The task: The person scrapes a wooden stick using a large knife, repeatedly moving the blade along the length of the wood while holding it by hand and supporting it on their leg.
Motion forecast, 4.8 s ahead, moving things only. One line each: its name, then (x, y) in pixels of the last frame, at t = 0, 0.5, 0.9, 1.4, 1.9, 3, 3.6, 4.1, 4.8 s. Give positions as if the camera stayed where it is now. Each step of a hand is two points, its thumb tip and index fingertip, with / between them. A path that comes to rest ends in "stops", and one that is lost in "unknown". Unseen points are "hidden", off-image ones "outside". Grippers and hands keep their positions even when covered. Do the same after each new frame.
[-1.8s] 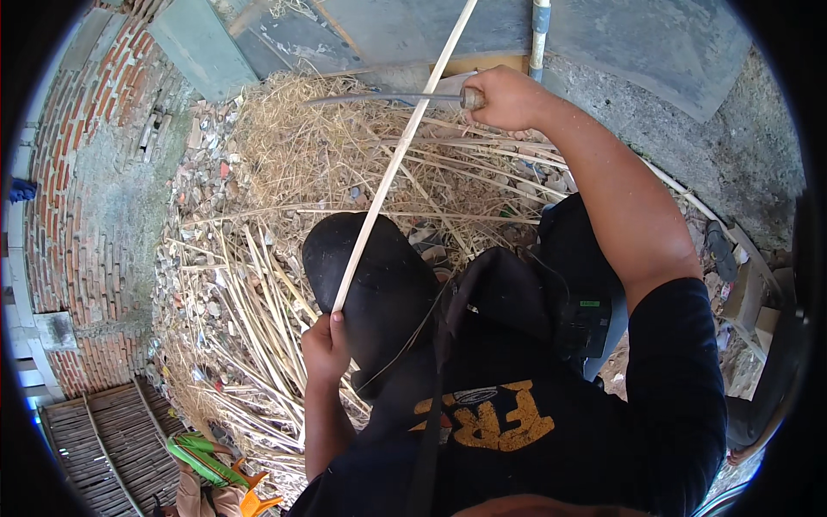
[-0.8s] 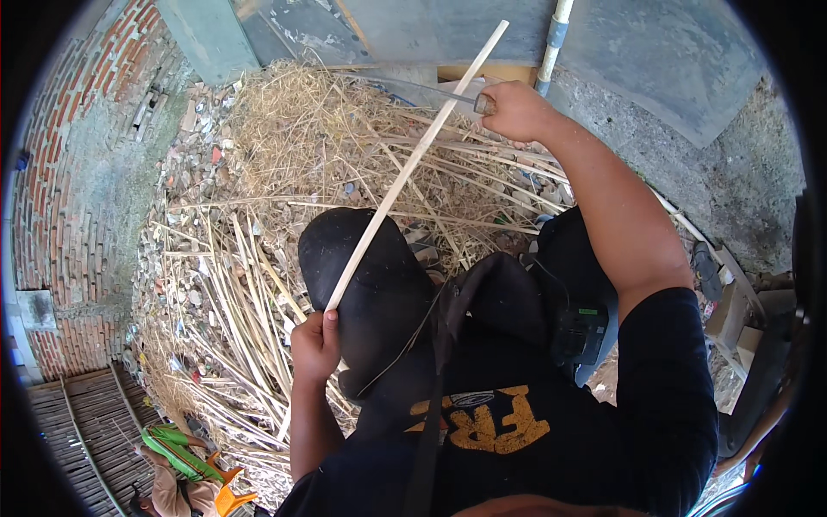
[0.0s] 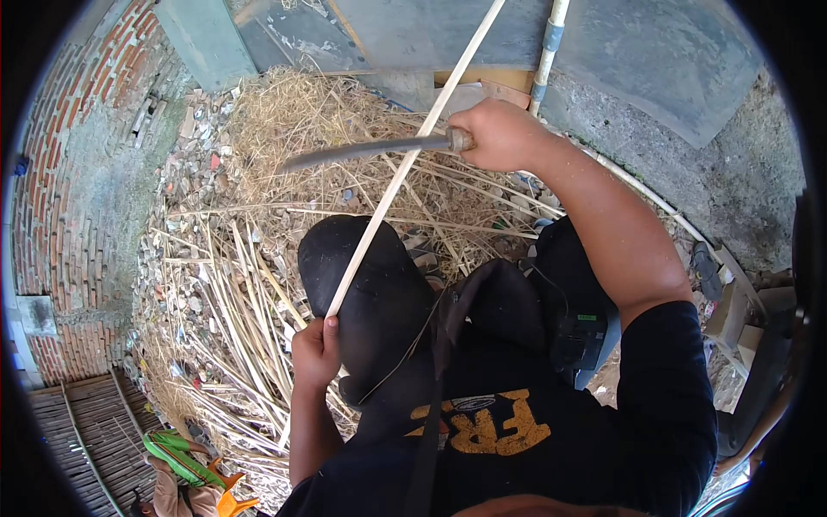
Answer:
large knife: (385, 146) (391, 120) (395, 130) (400, 122) (399, 139) (383, 148) (385, 143) (388, 136) (387, 117)

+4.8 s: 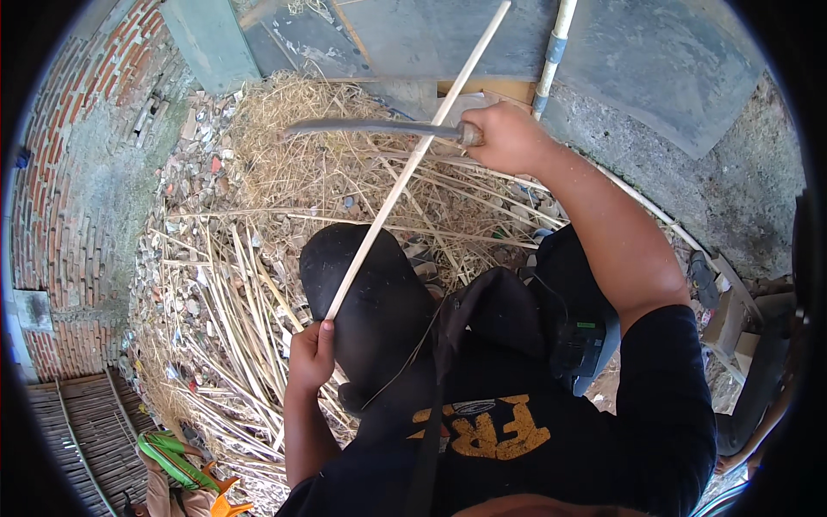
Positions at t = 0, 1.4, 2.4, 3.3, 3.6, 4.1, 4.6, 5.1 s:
large knife: (390, 127) (408, 111) (394, 125) (426, 89) (473, 55) (536, 20) (531, 45) (538, 63)
pale flat wooden stick: (381, 218) (380, 220) (381, 218) (380, 221) (376, 224) (258, 287) (231, 331) (251, 338)
left hand: (329, 320)/(330, 346) (329, 319)/(333, 343) (328, 319)/(331, 344) (332, 314)/(333, 337) (334, 312)/(334, 332) (264, 341)/(286, 351) (266, 384)/(282, 389) (286, 377)/(275, 383)
right hand: (473, 145)/(473, 135) (477, 143)/(479, 129) (475, 149)/(474, 134) (500, 124)/(500, 109) (520, 111)/(526, 98) (576, 104)/(590, 102) (578, 115)/(592, 113) (581, 124)/(596, 121)

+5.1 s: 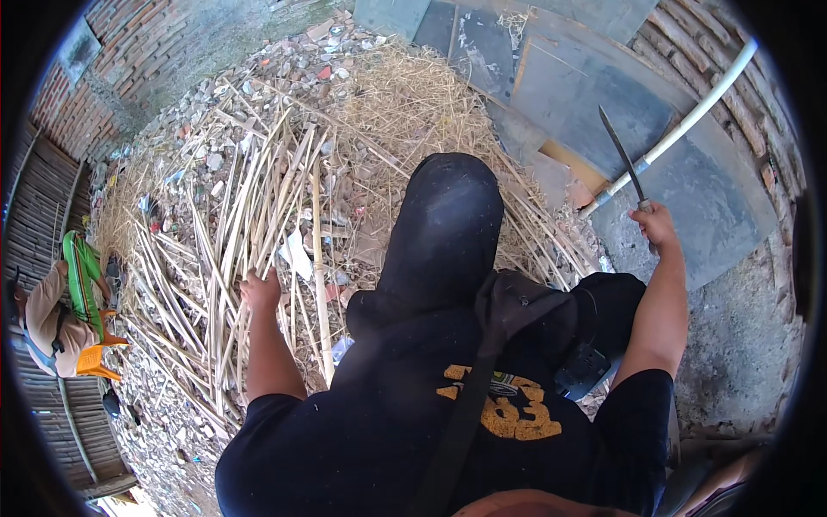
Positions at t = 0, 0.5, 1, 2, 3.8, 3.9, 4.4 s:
large knife: (627, 162) (615, 160) (617, 167) (614, 171) (617, 177) stops
thick bamboo strip: (319, 265) (319, 265) (317, 248) (291, 232) (288, 222) stops
left hand: (274, 268)/(255, 269) (329, 329)/(321, 329) (332, 318)/(317, 320) (298, 305)/(284, 309) (281, 316)/(260, 317) (280, 310)/(261, 310) (276, 300)/(252, 301)
right hand: (630, 211)/(640, 215) (625, 210)/(634, 214) (627, 217)/(636, 219) (624, 218)/(633, 220) (630, 225)/(639, 227) stops

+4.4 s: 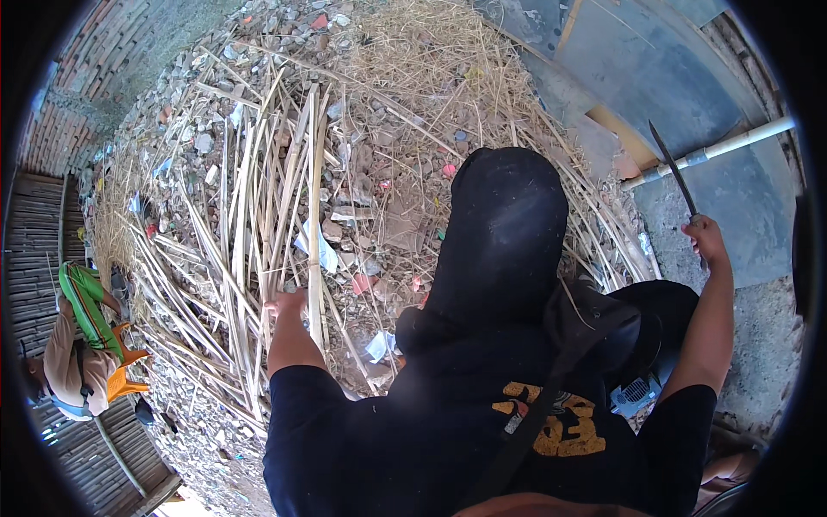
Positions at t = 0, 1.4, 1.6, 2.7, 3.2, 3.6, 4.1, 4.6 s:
large knife: (677, 176) (673, 173) (673, 173) (663, 172) (642, 176) (643, 186) (649, 182) (650, 180)
pale narrow wooden stick: hidden (319, 234) (315, 240) (318, 237) (301, 227) stops
left hand: (300, 291)/(273, 294) (343, 288)/(336, 287) (317, 288)/(309, 291) (315, 295)/(313, 299) (308, 294)/(305, 300) (301, 292)/(277, 293) (332, 285)/(318, 286) (334, 295)/(307, 294)
right hand: (684, 227)/(690, 228) (681, 226)/(687, 225) (682, 225)/(687, 225) (672, 222)/(678, 221) (651, 223)/(657, 216) (650, 231)/(655, 228) (657, 227)/(664, 227) (664, 231)/(672, 229)

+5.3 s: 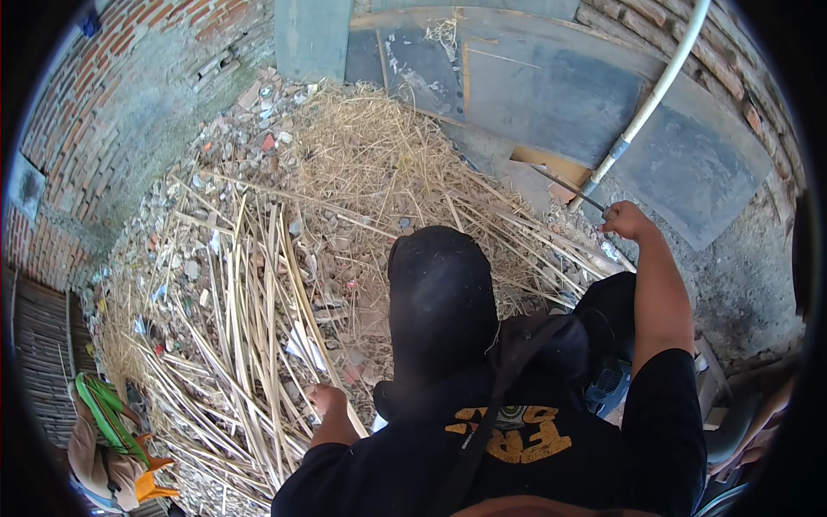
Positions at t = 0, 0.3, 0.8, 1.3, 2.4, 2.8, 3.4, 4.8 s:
large knife: (575, 191) (568, 183) (567, 176) (523, 185) (514, 172) (500, 174) (514, 177) (507, 189)
pale narrow wooden stick: (295, 323) (316, 300) (418, 211) (528, 229) (555, 232) stops
left hand: (323, 386)/(319, 389) (314, 360)/(317, 361) (340, 319)/(345, 331) (400, 328)/(391, 342) (411, 326)/(399, 336) (408, 326)/(396, 337) (407, 322)/(399, 329) (411, 317)/(394, 336)
right hand: (600, 228)/(606, 219) (594, 224)/(601, 216) (586, 212)/(593, 200) (576, 218)/(576, 204) (557, 213)/(557, 202) stops

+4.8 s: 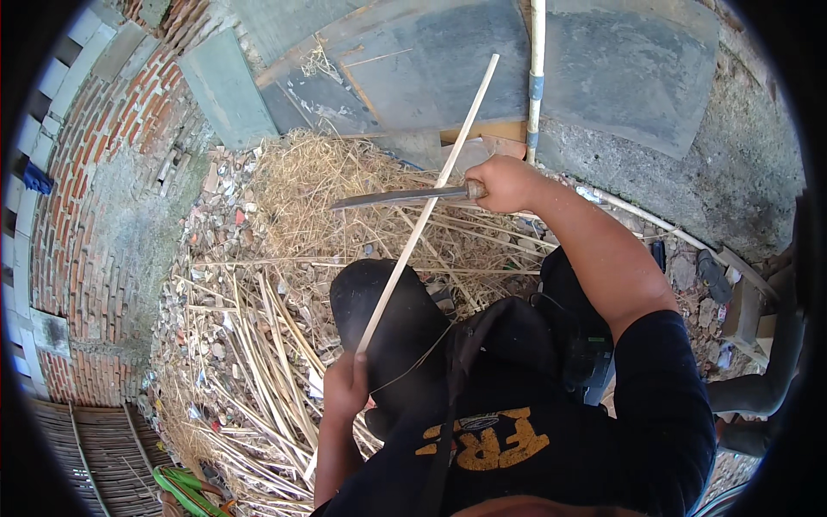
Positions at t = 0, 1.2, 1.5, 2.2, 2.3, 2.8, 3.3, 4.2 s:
left hand: (361, 352)/(359, 370) (360, 352)/(359, 368) (358, 354)/(361, 357) (359, 354)/(362, 354) (359, 353)/(362, 353) (360, 351)/(359, 369) (357, 353)/(360, 360) (360, 352)/(359, 370)

